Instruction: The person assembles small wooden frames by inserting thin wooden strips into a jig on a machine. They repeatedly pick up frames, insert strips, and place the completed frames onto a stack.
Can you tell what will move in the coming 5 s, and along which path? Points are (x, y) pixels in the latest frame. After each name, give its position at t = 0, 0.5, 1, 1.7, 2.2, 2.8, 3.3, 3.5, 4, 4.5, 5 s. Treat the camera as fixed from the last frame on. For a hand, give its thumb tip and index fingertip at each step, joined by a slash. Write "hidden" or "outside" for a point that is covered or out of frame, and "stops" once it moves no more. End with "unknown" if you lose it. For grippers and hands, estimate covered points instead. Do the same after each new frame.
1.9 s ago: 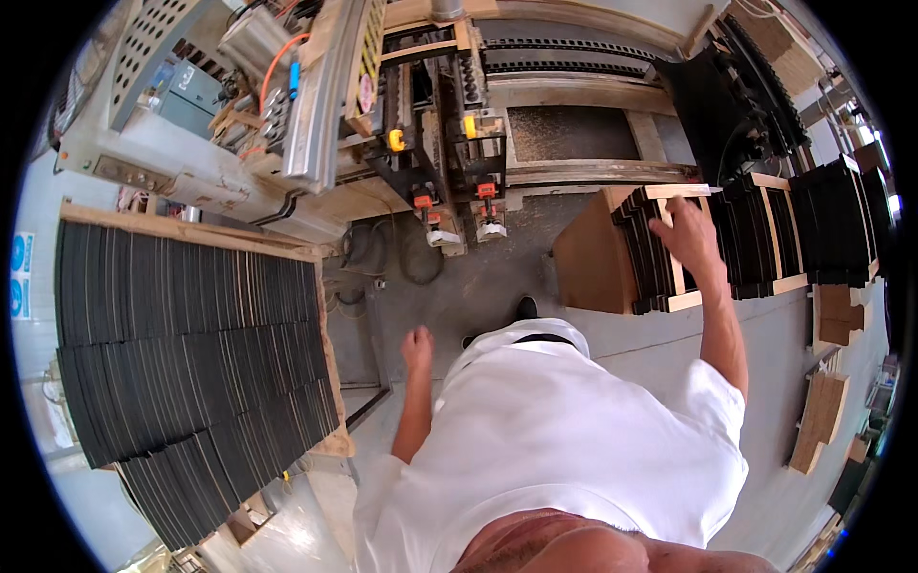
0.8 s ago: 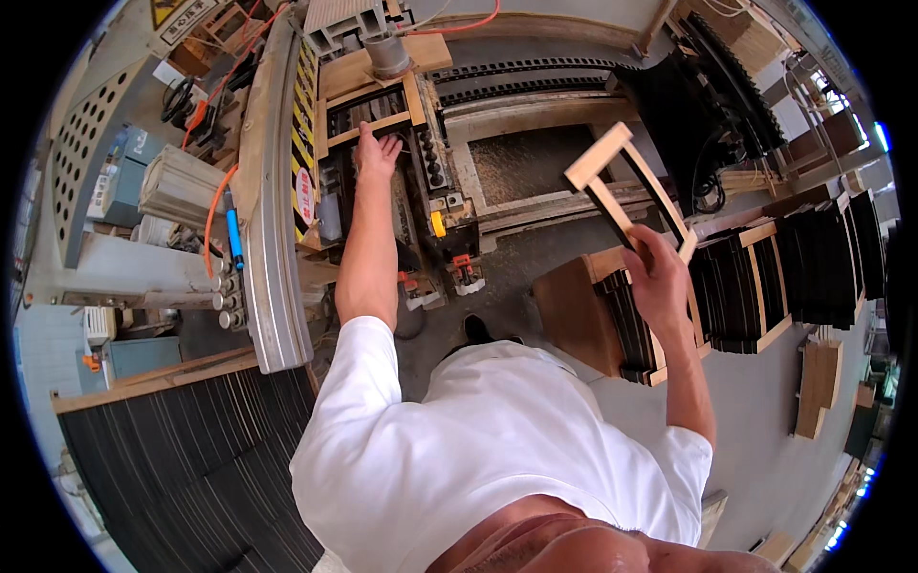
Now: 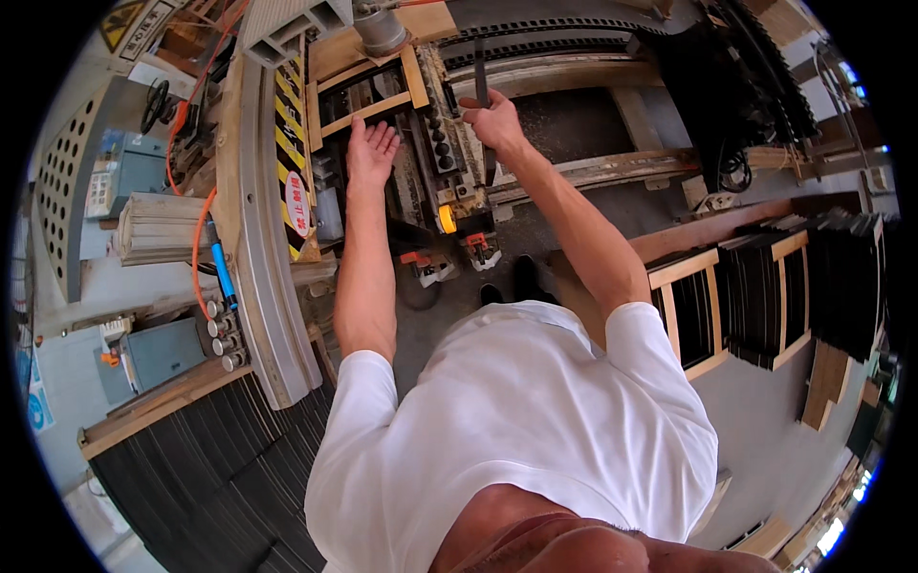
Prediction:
small wooden frame with black edges: (366, 95) (366, 95) (366, 95) (377, 146) (389, 183) (426, 319) (409, 352) (415, 356) (423, 342) (415, 342) (352, 513)
small wooden frame with black edges: (483, 107) (454, 98) (528, 85) (385, 133) (373, 114) (361, 105) (364, 92) (365, 89) (364, 95) (369, 85) (365, 96)
left hand: (356, 117)/(375, 126) (350, 135)/(372, 140) (341, 118)/(361, 123) (388, 176)/(384, 160) (394, 210)/(390, 195) (427, 359)/(420, 342) (409, 376)/(404, 366) (414, 374)/(409, 367) (425, 356)/(424, 352) (419, 351)/(417, 347) (356, 542)/(344, 532)
right hand: (467, 116)/(469, 98) (441, 111)/(440, 91) (516, 75)/(515, 81) (396, 166)/(376, 151) (393, 139)/(373, 128) (379, 128)/(358, 120) (379, 113)/(357, 103) (380, 113)/(359, 98) (380, 120)/(358, 106) (378, 110)/(356, 95) (378, 108)/(358, 93)

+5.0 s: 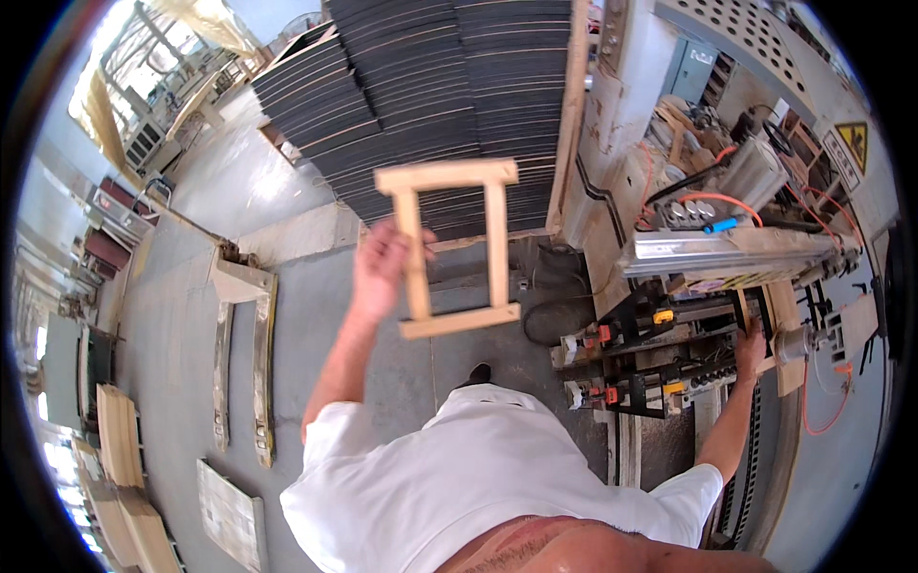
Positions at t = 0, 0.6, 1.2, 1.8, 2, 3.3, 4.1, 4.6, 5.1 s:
small wooden frame with black edges: (452, 248) (288, 48) (301, 40) hidden hidden hidden hidden hidden hidden
small wooden frame with black edges: (752, 322) (756, 330) (756, 330) (756, 330) (756, 330) (737, 327) (731, 341) (724, 336) (706, 340)
small wooden frame with black edges: hidden hidden hidden outside outside (735, 415) (726, 350) (727, 344) (746, 331)
left hand: (406, 237)/(418, 226) (255, 52)/(266, 53) (305, 28)/(310, 23) (387, 245)/(388, 250) (431, 298)/(429, 305) (724, 338)/(722, 335) (692, 341)/(697, 337) (699, 333)/(705, 334) (693, 330)/(693, 334)
right hand: (741, 331)/(754, 316) (698, 331)/(707, 323) (645, 408)/(657, 402) (617, 550)/(631, 552) (564, 560)/(573, 570) (695, 427)/(710, 417) (778, 387)/(784, 391) (744, 365)/(753, 364) (728, 358)/(736, 349)

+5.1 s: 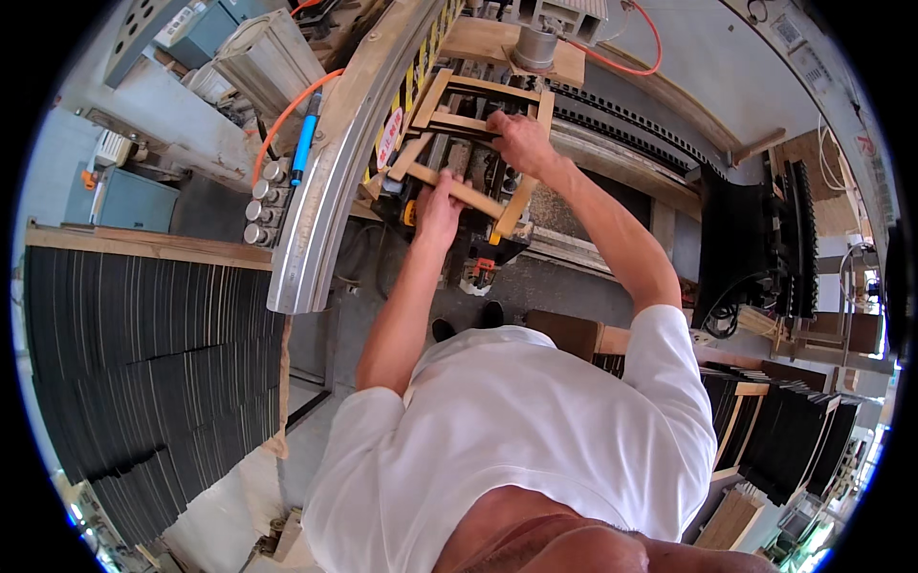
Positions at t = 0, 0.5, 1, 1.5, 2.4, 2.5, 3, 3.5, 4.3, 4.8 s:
small wooden frame with black edges: (462, 169) (436, 282) (396, 315) (357, 341) (379, 339) (384, 342) (390, 326) (361, 360) (129, 545) (87, 463)
small wooden frame with black edges: (480, 109) (484, 111) (481, 94) (482, 87) (477, 88) (479, 87) (479, 86) (488, 85) (483, 94) (483, 94)
left hand: (446, 174)/(451, 173) (407, 302)/(414, 292) (375, 322)/(381, 313) (340, 346)/(344, 342) (361, 338)/(364, 342) (368, 339)/(371, 343) (374, 325)/(376, 329) (355, 350)/(356, 353) unknown
right hand: (499, 142)/(495, 128) (498, 144)/(489, 132) (496, 120)/(490, 110) (494, 111)/(489, 105) (489, 113)/(479, 100) (490, 111)/(481, 102) (493, 111)/(484, 100) (499, 109)/(494, 94) (472, 117)/(475, 105) (441, 259)/(443, 247)

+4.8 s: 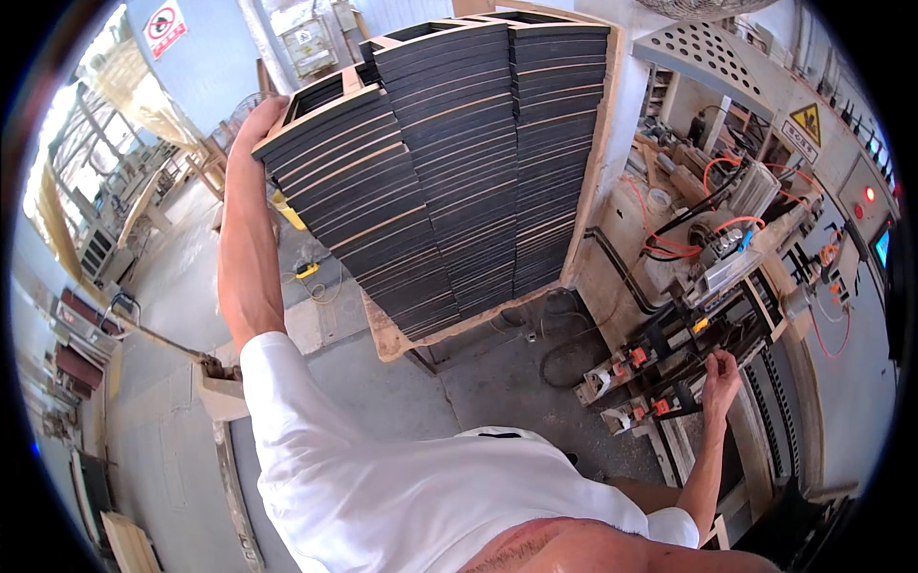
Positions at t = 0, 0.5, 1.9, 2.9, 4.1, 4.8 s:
small wooden frame with black edges: (763, 304) (763, 304) (763, 304) (753, 329) (702, 356) (623, 352)
small wooden frame with black edges: hidden (691, 556) (742, 536) (760, 335) (759, 307) (765, 304)
left hand: (288, 102)/(303, 108) (287, 195)/(291, 192) (741, 284)/(726, 296) (716, 329)/(721, 335) (645, 368)/(650, 359) (580, 359)/(582, 356)
right hand: (713, 358)/(716, 354) (730, 429)/(739, 424) (716, 532)/(725, 536) (739, 357)/(746, 342) (741, 320)/(747, 306) (748, 310)/(751, 296)

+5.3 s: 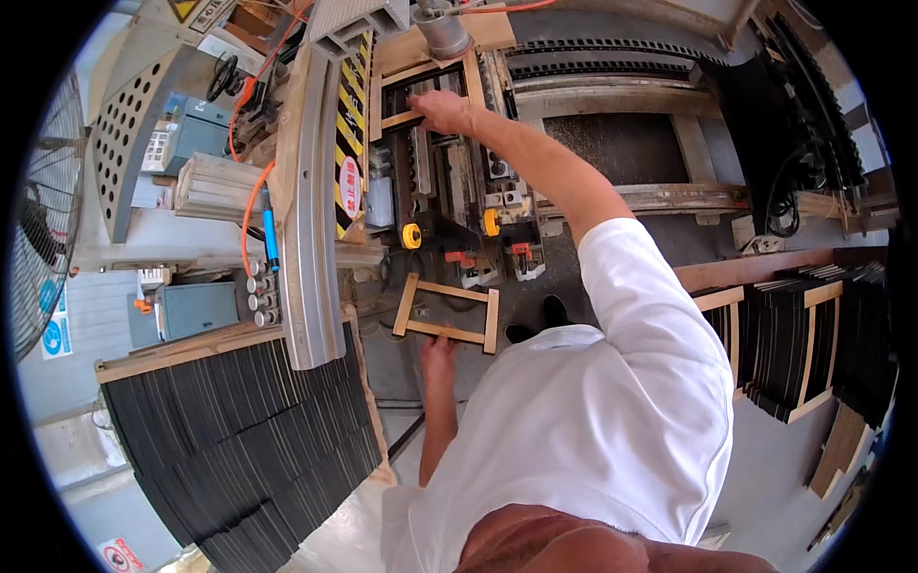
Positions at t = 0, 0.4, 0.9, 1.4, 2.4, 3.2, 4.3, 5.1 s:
small wooden frame with black edges: (448, 312) (460, 325) (464, 315) (460, 304) (349, 442) (200, 534) hidden hidden
small wooden frame with black edges: (709, 354) (709, 354) (709, 354) (709, 354) (709, 354) (709, 354) (709, 354) (712, 315)
left hand: (441, 332)/(442, 325) (458, 336)/(460, 330) (463, 327)/(463, 324) (455, 320)/(456, 315) (355, 469)/(343, 456) (210, 556)/(214, 549) (457, 385)/(460, 387) (432, 144)/(439, 144)
right hand: (427, 122)/(416, 106) (450, 110)/(438, 97) (450, 114)/(443, 106) (444, 114)/(436, 109) (449, 105)/(441, 90) (419, 250)/(418, 240) (684, 353)/(702, 341) (697, 363)/(706, 349)

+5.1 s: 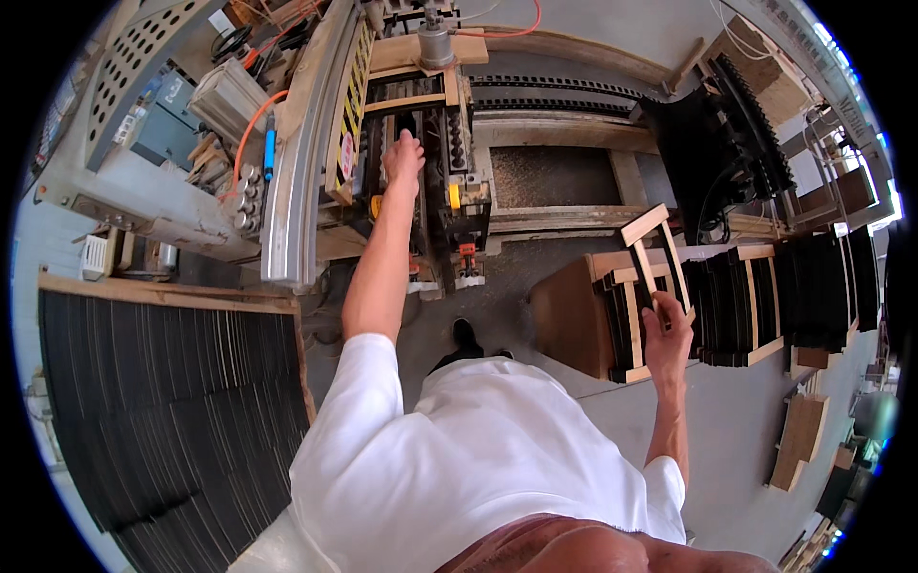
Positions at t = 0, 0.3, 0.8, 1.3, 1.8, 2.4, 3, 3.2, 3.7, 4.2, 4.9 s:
small wooden frame with black edges: (407, 90) (407, 90) (417, 129) (411, 149) (411, 260) (381, 303) (373, 335) (381, 328) (386, 338) (396, 333) (397, 306)
small wooden frame with black edges: (658, 269) (617, 228) (450, 121) (424, 116) (409, 101) (414, 95) stops
left hand: (408, 132)/(410, 137) (403, 99)/(412, 111) (422, 162)/(424, 158) (419, 174)/(419, 165) (412, 309)/(407, 296) (384, 331)/(385, 323) (378, 357)/(378, 351) (382, 353)/(383, 347) (383, 358)/(384, 354) (397, 351)/(397, 350) (400, 330)/(402, 329)
right hand: (651, 312)/(657, 297) (613, 283)/(618, 265) (467, 157)/(458, 147) (438, 142)/(429, 130) (422, 120)/(411, 112) (422, 117)/(416, 108) (421, 106)/(413, 101) (419, 107)/(412, 103) stops

